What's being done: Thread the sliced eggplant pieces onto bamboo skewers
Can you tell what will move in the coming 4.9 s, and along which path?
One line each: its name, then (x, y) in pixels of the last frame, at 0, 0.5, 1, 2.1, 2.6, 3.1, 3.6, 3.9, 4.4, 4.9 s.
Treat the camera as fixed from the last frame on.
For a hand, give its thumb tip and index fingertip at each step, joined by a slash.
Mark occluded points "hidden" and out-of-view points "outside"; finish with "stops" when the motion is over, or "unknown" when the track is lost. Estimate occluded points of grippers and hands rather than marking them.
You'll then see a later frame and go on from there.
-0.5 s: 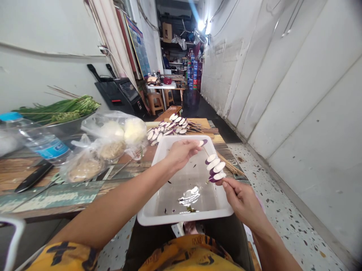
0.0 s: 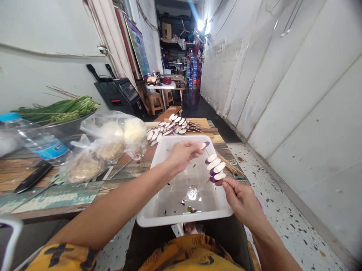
purple and white eggplant slice: (204, 145) (203, 144) (198, 148) (200, 142) (203, 145) (202, 146) (201, 145) (196, 142) (201, 143) (204, 145)
left hand: (204, 145)/(203, 147) (204, 147)/(205, 147) (198, 149)/(196, 148) (201, 142)/(200, 144) (204, 145)/(201, 149) (203, 145)/(203, 148) (200, 143)/(200, 145) (197, 140)/(197, 142) (201, 142)/(200, 146) (206, 145)/(203, 148)

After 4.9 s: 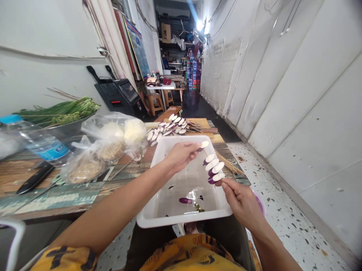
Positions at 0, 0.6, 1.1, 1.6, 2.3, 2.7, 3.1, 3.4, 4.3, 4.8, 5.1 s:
purple and white eggplant slice: (204, 145) (209, 151) (208, 152) (207, 151) (202, 156) (203, 156) (203, 155) (203, 155) (204, 155) stops
purple and white eggplant slice: hidden (176, 157) (187, 156) (199, 155) (194, 145) (195, 144) (195, 143) (194, 143) (197, 146) (198, 148) (200, 149)
left hand: (205, 145)/(203, 148) (190, 136)/(192, 137) (179, 168)/(176, 167) (199, 158)/(200, 159) (193, 144)/(195, 145) (194, 144)/(196, 144) (193, 143)/(196, 144) (193, 143)/(195, 144) (199, 146)/(197, 148) (199, 149)/(199, 149) (201, 147)/(200, 151)
right hand: (222, 184)/(213, 184) (224, 182)/(217, 185) (222, 182)/(216, 185) (221, 182)/(215, 185) (221, 184)/(217, 192) (221, 183)/(216, 191) (221, 184)/(218, 192) (221, 184)/(218, 193) (221, 184)/(215, 191) (221, 184)/(219, 192) (222, 183)/(217, 188)

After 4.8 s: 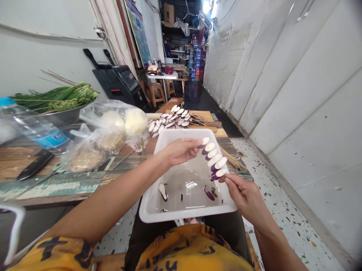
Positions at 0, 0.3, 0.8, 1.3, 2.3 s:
bamboo skewer with eggplant slices: (215, 161) (215, 159) (224, 154) (223, 155) (218, 156)
purple and white eggplant slice: (209, 148) (210, 147) (221, 142) (219, 142) (213, 144)
purple and white eggplant slice: (204, 142) (206, 142) (218, 136) (216, 137) (209, 139)
purple-skinned eggplant slice: (209, 194) (209, 194) (208, 193) (172, 190) (180, 199)
left hand: (204, 143)/(203, 143) (206, 141)/(204, 145) (205, 199)/(209, 199) (170, 194)/(172, 192) (176, 203)/(183, 204)
right hand: (227, 180)/(223, 188) (227, 179)/(221, 183) (232, 175)/(225, 176) (232, 175)/(225, 179) (229, 176)/(223, 179)

